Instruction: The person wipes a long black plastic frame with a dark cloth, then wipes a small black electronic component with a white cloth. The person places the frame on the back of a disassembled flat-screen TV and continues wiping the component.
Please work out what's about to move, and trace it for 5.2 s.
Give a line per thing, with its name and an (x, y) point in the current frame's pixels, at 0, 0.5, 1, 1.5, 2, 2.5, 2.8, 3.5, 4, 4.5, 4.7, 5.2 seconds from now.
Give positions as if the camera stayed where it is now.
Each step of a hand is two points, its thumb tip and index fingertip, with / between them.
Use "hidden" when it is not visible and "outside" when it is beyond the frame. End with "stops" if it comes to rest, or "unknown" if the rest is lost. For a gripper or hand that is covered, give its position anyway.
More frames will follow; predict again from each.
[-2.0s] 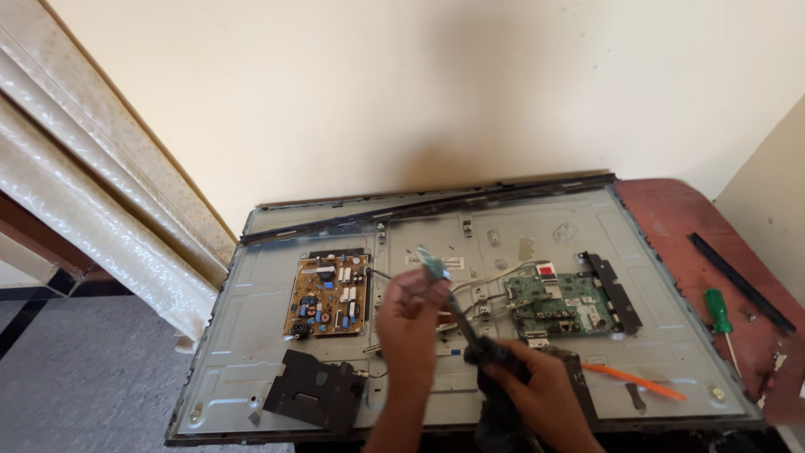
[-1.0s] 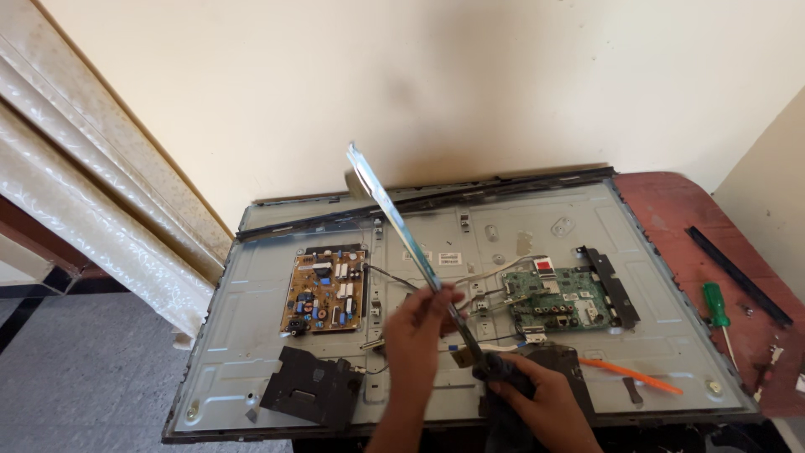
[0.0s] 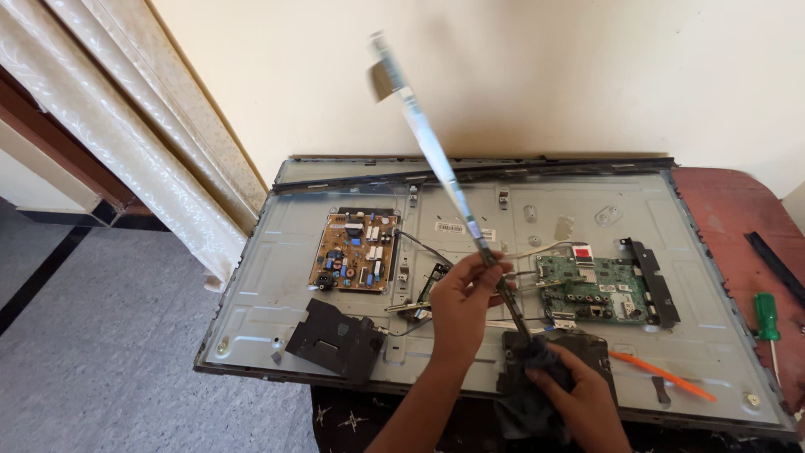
long narrow green circuit strip: (470, 224) (448, 276) (433, 300) (447, 325) (458, 324) (467, 319) (477, 314) (497, 323) (509, 319) (504, 308) (491, 311) (519, 161)
dark cloth: (533, 388) (589, 366) (601, 342) (558, 359) (556, 365) (594, 351) (593, 363) (548, 364) (553, 367) (589, 366) (598, 369) (668, 398)
left hand: (498, 271)/(504, 259) (506, 296)/(509, 288) (496, 290)/(497, 289) (542, 321)/(539, 315) (535, 319)/(532, 312) (524, 314)/(521, 310) (517, 311)/(513, 305) (538, 322)/(534, 314) (542, 322)/(537, 314) (521, 317)/(519, 313) (531, 324)/(530, 320) (431, 206)/(439, 205)
right hand: (531, 373)/(535, 346) (592, 334)/(590, 326) (633, 316)/(610, 307) (577, 323)/(569, 324) (578, 321)/(570, 322) (617, 321)/(614, 319) (634, 327)/(597, 324) (571, 326)/(554, 328) (580, 327)/(565, 330) (617, 321)/(598, 325) (628, 327)/(610, 329) (703, 364)/(683, 367)

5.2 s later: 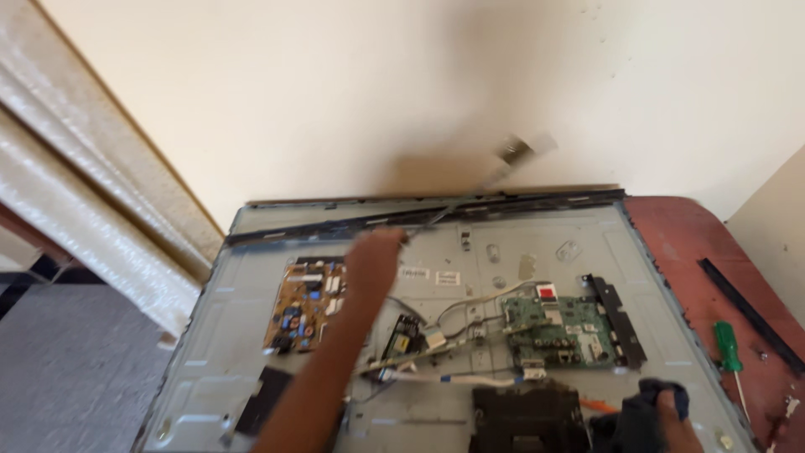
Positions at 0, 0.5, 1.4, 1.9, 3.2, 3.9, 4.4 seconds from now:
long narrow green circuit strip: (421, 229) (371, 233) (397, 224) stops
long narrow green circuit strip with white back: (447, 344) (447, 344) (463, 409) (480, 314) (494, 391) (494, 383) (471, 372)
dark cloth: (644, 415) (670, 448) outside (604, 437) (563, 376) (558, 376) (564, 371)
left hand: (393, 243)/(401, 241) (341, 228)/(342, 232) (453, 415)/(446, 405) (470, 317)/(467, 313) (489, 388)/(484, 388) (482, 383)/(478, 384) (467, 367)/(464, 370)
right hand: (672, 377)/(655, 381) (671, 397)/(660, 405) (655, 421)/(644, 426) (636, 402)/(591, 389) (593, 337)/(580, 335) (584, 338)/(572, 337) (584, 348)/(589, 334)

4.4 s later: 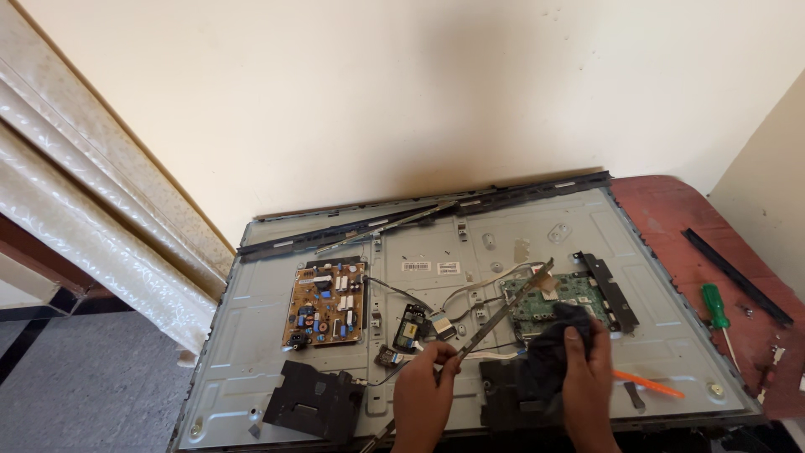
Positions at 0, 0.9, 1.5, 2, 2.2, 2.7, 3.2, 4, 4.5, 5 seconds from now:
long narrow green circuit strip with white back: (459, 357) (471, 371) (482, 383) (466, 378) (466, 380) (467, 379) (465, 385) (473, 381) stops
dark cloth: (550, 352) (531, 364) (574, 363) (579, 351) (583, 344) (584, 350) (572, 357) (537, 349) (547, 345) (541, 343)
left hand: (457, 357)/(455, 360) (463, 372)/(464, 372) (481, 384)/(477, 382) (460, 379)/(457, 377) (457, 380)/(456, 381) (459, 380)/(458, 379) (460, 385)/(460, 384) (470, 379)/(468, 380) stops
right hand: (565, 328)/(569, 315) (537, 366)/(517, 329) (592, 343)/(590, 312) (579, 346)/(569, 316) (591, 350)/(576, 320) (587, 345)/(574, 314) (577, 348)/(564, 320) (541, 366)/(523, 335) (539, 367)/(534, 332) (541, 368)/(530, 332)

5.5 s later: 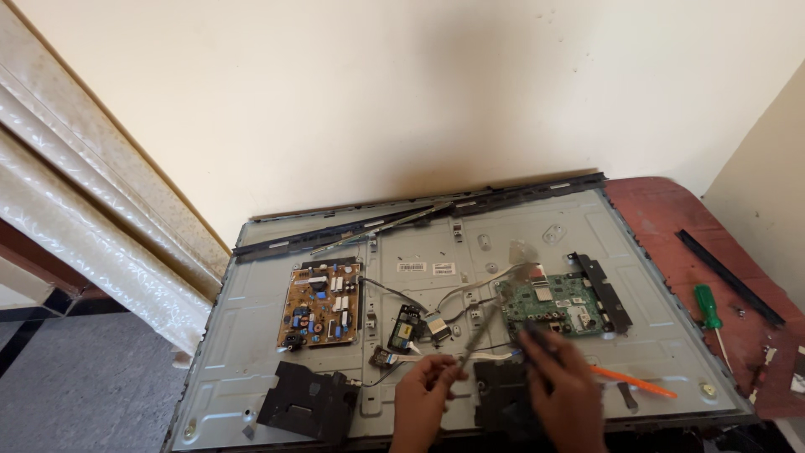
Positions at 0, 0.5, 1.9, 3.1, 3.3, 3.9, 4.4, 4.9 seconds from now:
long narrow green circuit strip with white back: (460, 364) (459, 339) (405, 353) (450, 374) (439, 374) (436, 375) (441, 366) (406, 295)
dark cloth: (535, 350) (481, 376) (494, 388) (470, 388) (537, 359) (527, 367) (482, 384) (545, 364)
left hand: (455, 366)/(457, 363) (460, 364)/(462, 343) (378, 339)/(380, 329) (441, 364)/(452, 348) (432, 367)/(444, 357) (427, 370)/(441, 362) (440, 353)/(430, 337) (403, 310)/(394, 285)
right hand: (531, 370)/(522, 333) (486, 389)/(469, 356) (495, 418)/(476, 396) (481, 397)/(470, 370) (540, 370)/(533, 333) (543, 367)/(525, 336) (489, 411)/(472, 383) (546, 379)/(534, 345)

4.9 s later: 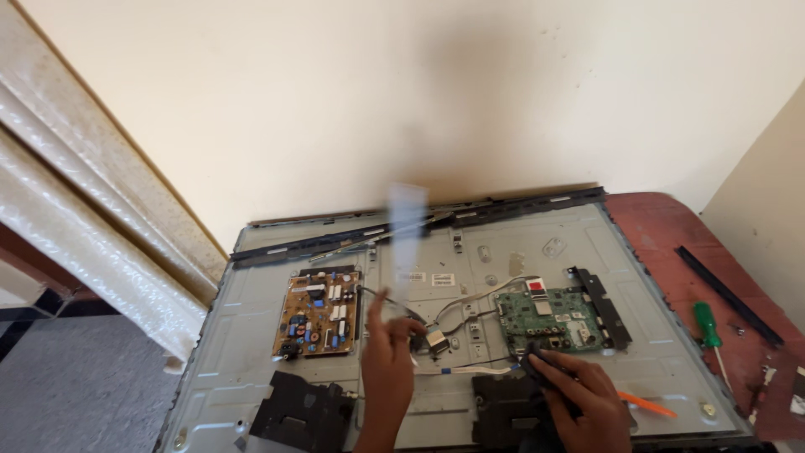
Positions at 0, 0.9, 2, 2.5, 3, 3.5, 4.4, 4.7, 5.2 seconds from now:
long narrow green circuit strip with white back: (405, 302) (464, 378) (457, 385) (422, 310) (389, 226) (358, 241) stops
dark cloth: (543, 375) (486, 386) (522, 364) (620, 392) (641, 393) (661, 394) (606, 395) (601, 395) (497, 337)
small black electronic module: (415, 337) (415, 337) (415, 337) (415, 337) (415, 337) (415, 337) (403, 317) (414, 341) (405, 385)
left hand: (401, 317)/(393, 291) (466, 385)/(477, 365) (455, 387)/(471, 368) (401, 311)/(421, 300) (378, 227)/(391, 220) (417, 319)/(406, 316) (398, 326)/(394, 314) (410, 358)/(413, 344) (401, 404)/(405, 386)
right hand: (544, 390)/(533, 356) (500, 397)/(483, 376) (535, 374)/(514, 344) (626, 388)/(618, 363) (656, 391)/(653, 366) (660, 396)/(659, 369) (610, 383)/(613, 352) (601, 384)/(606, 351) (495, 346)/(496, 328)

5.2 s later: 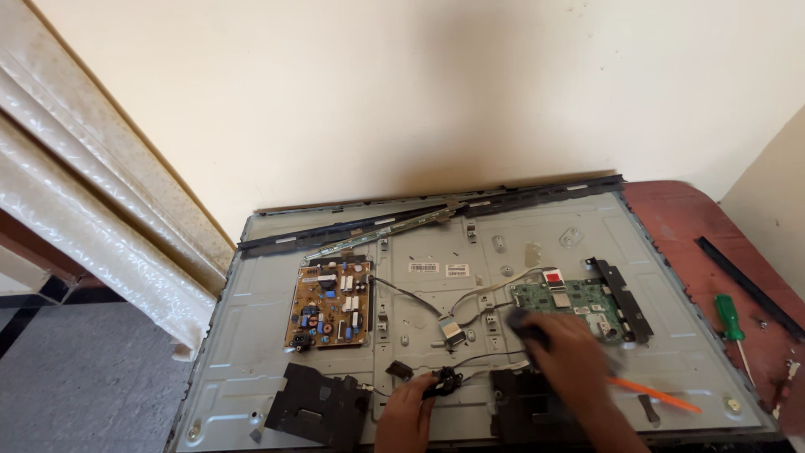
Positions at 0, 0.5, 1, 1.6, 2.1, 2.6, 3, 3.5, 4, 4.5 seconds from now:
dark cloth: (531, 332) (429, 326) (463, 344) (431, 406) (457, 352) (461, 398) (451, 432) (469, 393) (459, 425) (492, 336)
small black electronic module: (443, 383) (417, 378) (397, 374) (407, 318) (412, 324) (397, 332) (392, 337) (406, 336) (415, 340) (431, 347)
left hand: (429, 399)/(432, 380) (419, 401)/(425, 384) (409, 401)/(406, 376) (418, 360)/(403, 342) (414, 357)/(408, 350) (408, 355)/(405, 350) (405, 356)/(402, 352) (405, 357)/(404, 353) (411, 371)/(403, 358) (421, 389)/(414, 362)
right hand: (529, 342)/(529, 323) (428, 334)/(421, 325) (458, 364)/(442, 365) (452, 422)/(447, 408) (439, 394)/(465, 347) (410, 422)/(399, 394) (463, 449)/(457, 444) (420, 414)/(410, 387) (449, 445)/(440, 427) (501, 364)/(481, 335)

